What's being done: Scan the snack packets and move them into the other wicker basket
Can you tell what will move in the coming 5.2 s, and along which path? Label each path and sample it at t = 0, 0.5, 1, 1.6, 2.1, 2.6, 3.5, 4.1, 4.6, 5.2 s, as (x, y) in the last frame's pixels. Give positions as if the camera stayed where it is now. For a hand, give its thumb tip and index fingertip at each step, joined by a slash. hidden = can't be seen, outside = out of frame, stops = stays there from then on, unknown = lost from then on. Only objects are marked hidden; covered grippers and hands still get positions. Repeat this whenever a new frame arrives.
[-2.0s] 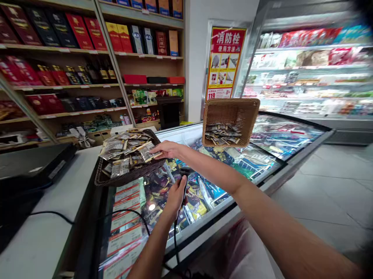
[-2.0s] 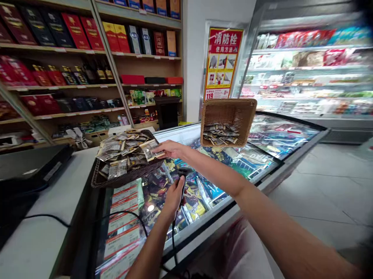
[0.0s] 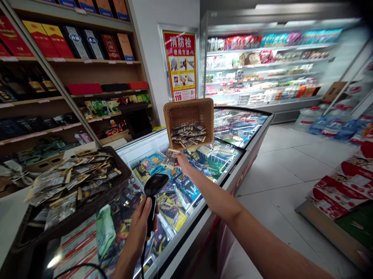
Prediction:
black handheld barcode scanner: (154, 192) (152, 193) (148, 195) (137, 204) (144, 195) (142, 192) (153, 192) (149, 191) (150, 193) (138, 203)
clear gold-edged snack packet: (171, 158) (185, 127) hidden hidden hidden hidden hidden hidden hidden hidden
clear gold-edged snack packet: hidden hidden hidden (82, 171) (151, 147) (165, 156) (167, 160) (185, 139) hidden hidden
left hand: (154, 197)/(156, 210) (151, 197)/(154, 206) (148, 196)/(153, 209) (141, 198)/(148, 210) (144, 197)/(150, 208) (140, 194)/(147, 206) (152, 197)/(154, 207) (148, 196)/(151, 206) (146, 194)/(153, 200) (140, 197)/(147, 210)
right hand: (174, 156)/(175, 155) (183, 119)/(183, 118) (171, 139)/(170, 136) (95, 175)/(89, 178) (156, 142)/(157, 144) (165, 158)/(167, 157) (166, 156)/(168, 155) (188, 139)/(190, 137) unknown

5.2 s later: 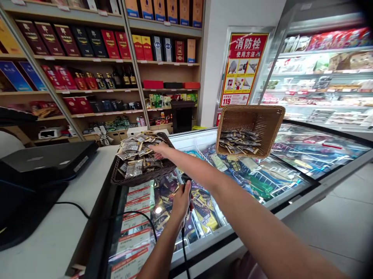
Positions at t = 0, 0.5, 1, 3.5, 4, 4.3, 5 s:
black handheld barcode scanner: (186, 183) (194, 180) (205, 180) (202, 180) (192, 189) (193, 197) (204, 179)
clear gold-edged snack packet: (147, 148) (183, 146) (218, 159) hidden hidden hidden hidden
clear gold-edged snack packet: hidden hidden hidden hidden (134, 169) (138, 166) (219, 150)
left hand: (191, 179)/(191, 192) (197, 180)/(197, 193) (205, 182)/(203, 193) (203, 183)/(202, 196) (197, 183)/(196, 196) (196, 185)/(197, 197) (203, 182)/(203, 194)
right hand: (146, 152)/(153, 149) (185, 139)/(189, 140) (216, 149)/(219, 152) unknown

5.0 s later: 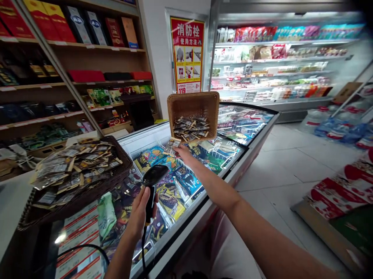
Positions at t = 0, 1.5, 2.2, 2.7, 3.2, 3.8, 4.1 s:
black handheld barcode scanner: (153, 182) (152, 183) (145, 196) (146, 187) (148, 183) stops
clear gold-edged snack packet: (173, 146) (196, 148) hidden hidden hidden hidden hidden
clear gold-edged snack packet: hidden hidden hidden hidden (162, 152) (169, 150) (171, 151)
right hand: (173, 148)/(175, 149) (191, 147)/(195, 141) unknown

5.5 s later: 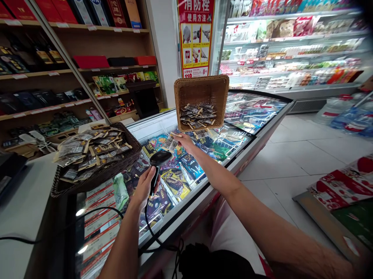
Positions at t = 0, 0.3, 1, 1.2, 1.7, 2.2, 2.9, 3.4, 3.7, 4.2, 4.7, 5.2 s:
black handheld barcode scanner: (158, 164) (157, 163) (151, 163) (150, 165) (146, 168) (150, 167) (151, 163) (157, 163) (157, 163) (157, 162) (154, 164) (147, 168)
clear gold-edged snack packet: hidden hidden hidden hidden (109, 147) (128, 132) (173, 137) (173, 140) (173, 140) (185, 132) (195, 126) hidden
left hand: (157, 167)/(158, 177) (155, 166)/(157, 176) (152, 166)/(155, 172) (149, 166)/(153, 175) (147, 167)/(152, 177) (150, 166)/(154, 176) (148, 165)/(156, 174) (154, 166)/(160, 174) (155, 166)/(161, 174) (155, 166)/(159, 175) (154, 166)/(157, 176) (147, 167)/(153, 178)

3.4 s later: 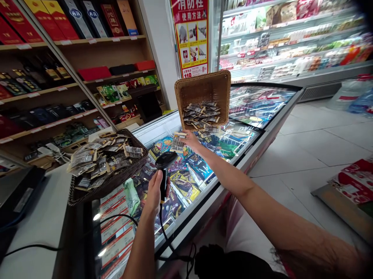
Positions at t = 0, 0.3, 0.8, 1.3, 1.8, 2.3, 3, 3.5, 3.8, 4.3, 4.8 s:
black handheld barcode scanner: (164, 166) (164, 166) (164, 165) (162, 167) (154, 172) (159, 169) (168, 166) (167, 165) (167, 165) (165, 167) (153, 172)
clear gold-edged snack packet: (178, 141) (178, 142) (189, 132) (199, 125) hidden hidden hidden hidden hidden hidden hidden
clear gold-edged snack packet: (133, 152) (133, 152) (133, 152) (133, 152) (128, 150) (150, 146) (180, 139) (179, 140) (181, 139) (203, 126) hidden
left hand: (161, 170)/(168, 177) (163, 170)/(169, 177) (163, 169)/(167, 178) (162, 170)/(166, 179) (155, 171)/(162, 181) (160, 170)/(165, 180) (165, 170)/(170, 179) (165, 170)/(170, 179) (164, 169)/(169, 179) (164, 169)/(169, 178) (155, 170)/(161, 180)
right hand: (178, 139)/(181, 132) (176, 141)/(179, 136) (187, 133)/(189, 129) (195, 130)/(197, 124) (128, 154)/(124, 151) unknown

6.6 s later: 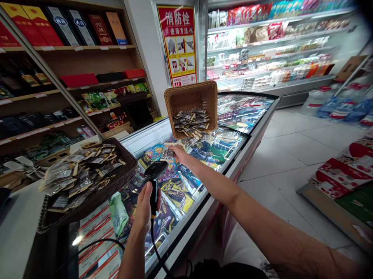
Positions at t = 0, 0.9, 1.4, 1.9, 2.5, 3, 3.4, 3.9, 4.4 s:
black handheld barcode scanner: (154, 177) (149, 184) (149, 182) (148, 180) (157, 177) (157, 177) (156, 177) (144, 183) (148, 192)
clear gold-edged snack packet: hidden hidden (85, 185) (128, 167) (167, 150) (188, 140) (204, 133) hidden hidden

